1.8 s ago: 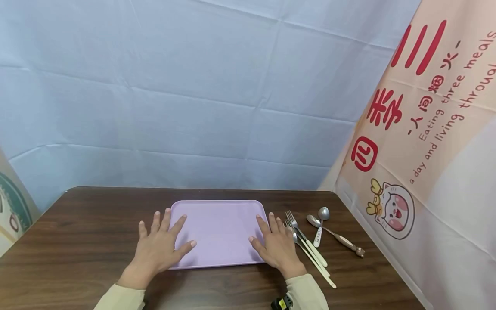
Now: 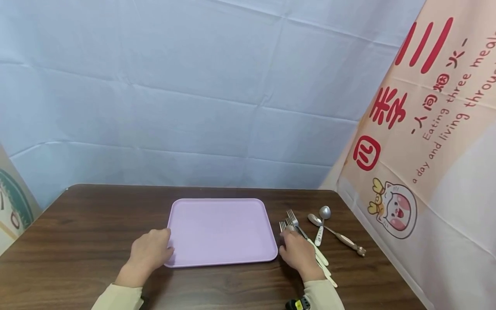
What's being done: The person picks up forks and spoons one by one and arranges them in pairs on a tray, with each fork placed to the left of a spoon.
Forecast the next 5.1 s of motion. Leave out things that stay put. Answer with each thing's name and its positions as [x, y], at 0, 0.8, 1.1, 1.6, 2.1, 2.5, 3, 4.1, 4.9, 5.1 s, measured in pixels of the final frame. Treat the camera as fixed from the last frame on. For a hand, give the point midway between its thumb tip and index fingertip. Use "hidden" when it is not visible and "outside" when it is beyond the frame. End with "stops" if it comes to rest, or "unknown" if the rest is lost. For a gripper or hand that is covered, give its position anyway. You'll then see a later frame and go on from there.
pink-handled fork: [292, 251] [292, 251] [294, 253] [293, 252] [292, 252] [292, 251] [292, 246] [275, 237] [252, 233] [245, 234]
right hand: [288, 242] [302, 261] [303, 262] [302, 259] [301, 259] [300, 260] [299, 255] [281, 244] [260, 238] [252, 239]

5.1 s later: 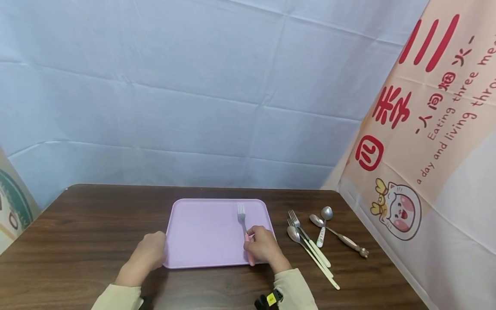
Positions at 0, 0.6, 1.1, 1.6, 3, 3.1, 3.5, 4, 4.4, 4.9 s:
pink-handled fork: [246, 235] [231, 232] [218, 234] [211, 233] [187, 234] [185, 235] [182, 233] stops
right hand: [254, 241] [238, 238] [224, 239] [217, 239] [191, 241] [190, 241] [187, 240] [186, 240] [187, 240] [186, 245]

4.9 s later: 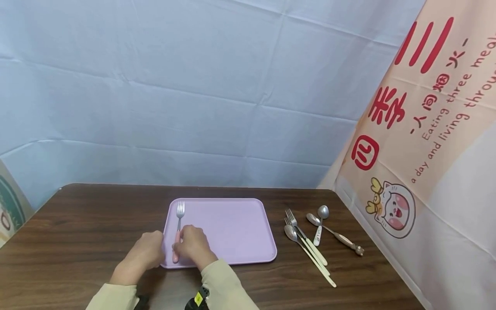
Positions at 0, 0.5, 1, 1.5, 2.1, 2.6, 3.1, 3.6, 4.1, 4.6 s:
right hand: [183, 245] [185, 251] [187, 250] [197, 248] [215, 248] [233, 242] [252, 238] [264, 237] [284, 238] [300, 243]

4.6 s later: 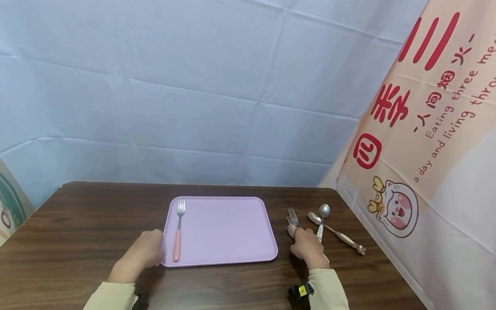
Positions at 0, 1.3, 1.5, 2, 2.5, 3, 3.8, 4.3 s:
long cream-handled spoon: [309, 253] [308, 253] [309, 253] [308, 253] [308, 253] [312, 247] [308, 245] [297, 242]
right hand: [301, 243] [317, 255] [318, 256] [316, 256] [315, 257] [320, 248] [316, 245] [303, 242]

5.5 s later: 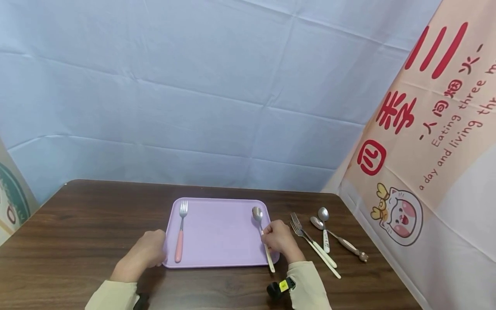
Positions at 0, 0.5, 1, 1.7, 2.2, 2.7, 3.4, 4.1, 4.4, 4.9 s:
long cream-handled spoon: [264, 239] [248, 239] [234, 237] [215, 235] [206, 232] [201, 230] [196, 229] stops
right hand: [270, 238] [255, 239] [241, 237] [222, 235] [212, 233] [207, 231] [204, 228] stops

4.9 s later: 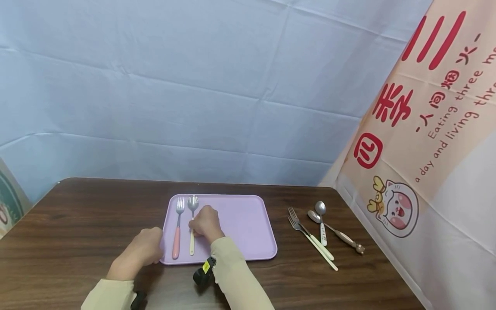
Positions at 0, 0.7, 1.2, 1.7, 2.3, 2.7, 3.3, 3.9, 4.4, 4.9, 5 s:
right hand: [200, 226] [200, 229] [200, 234] [203, 235] [225, 231] [236, 229] [253, 230] [271, 229] [283, 232] [294, 234] [296, 234]

